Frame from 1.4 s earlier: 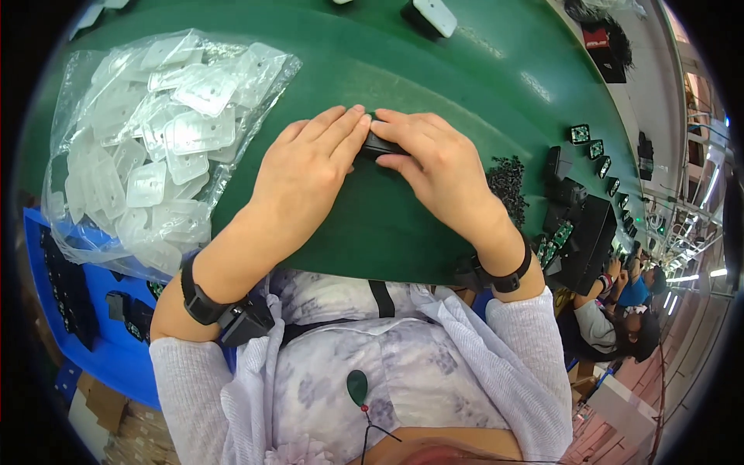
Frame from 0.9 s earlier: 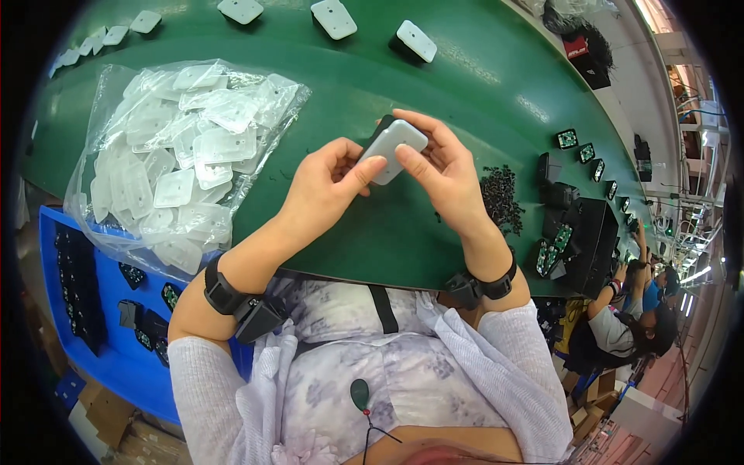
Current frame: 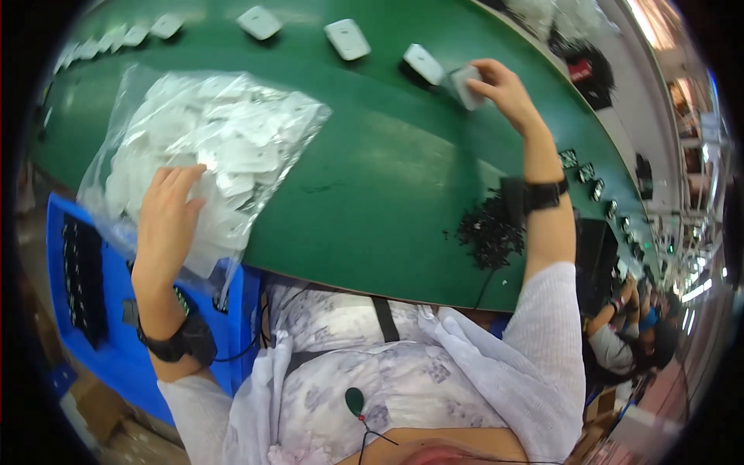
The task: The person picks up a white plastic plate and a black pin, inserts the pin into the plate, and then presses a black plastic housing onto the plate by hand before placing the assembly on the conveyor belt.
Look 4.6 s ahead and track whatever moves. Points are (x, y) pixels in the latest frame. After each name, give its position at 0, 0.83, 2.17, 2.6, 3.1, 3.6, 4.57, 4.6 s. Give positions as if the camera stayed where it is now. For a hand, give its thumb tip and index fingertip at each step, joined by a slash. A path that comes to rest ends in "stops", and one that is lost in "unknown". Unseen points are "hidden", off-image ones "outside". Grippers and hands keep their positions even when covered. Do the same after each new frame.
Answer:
black housing with white plate assembly: (467, 87) (452, 78) stops
white plastic plate: hidden (354, 165) (404, 208) (408, 177) (411, 175) (405, 173) (351, 171) (353, 171)
small black pin: hidden hidden (405, 185) (402, 181) (403, 184) (395, 179) (351, 161) (354, 161)
left hand: (193, 198)/(200, 166) (330, 168)/(324, 159) (393, 191)/(401, 183) (392, 182)/(397, 175) (399, 187)/(400, 182) (394, 184)/(395, 178) (346, 142)/(356, 137) (348, 140)/(358, 135)
right hand: (469, 81)/(467, 66) (487, 186)/(494, 183) (412, 191)/(418, 172) (410, 193)/(419, 188) (411, 188)/(418, 193) (402, 187)/(410, 187) (531, 166)/(552, 163) (540, 169)/(559, 169)

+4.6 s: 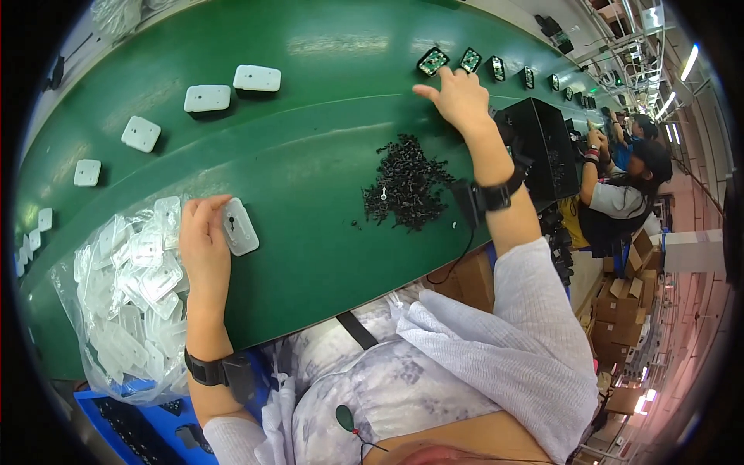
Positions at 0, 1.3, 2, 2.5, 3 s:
white plastic plate: (238, 227) (270, 204) hidden hidden (288, 189)
small black pin: (232, 219) (270, 203) hidden hidden hidden
black plastic housing: (432, 62) (337, 124) (247, 220) (257, 203) (252, 198)
left hand: (215, 207)/(221, 196) (262, 227)/(258, 187) (236, 233)/(248, 195) (255, 209)/(245, 180) (290, 216)/(281, 209)
right hand: (418, 89)/(441, 75) (359, 126)/(335, 102) (285, 214)/(261, 194) (275, 183)/(263, 163) (284, 188)/(278, 157)

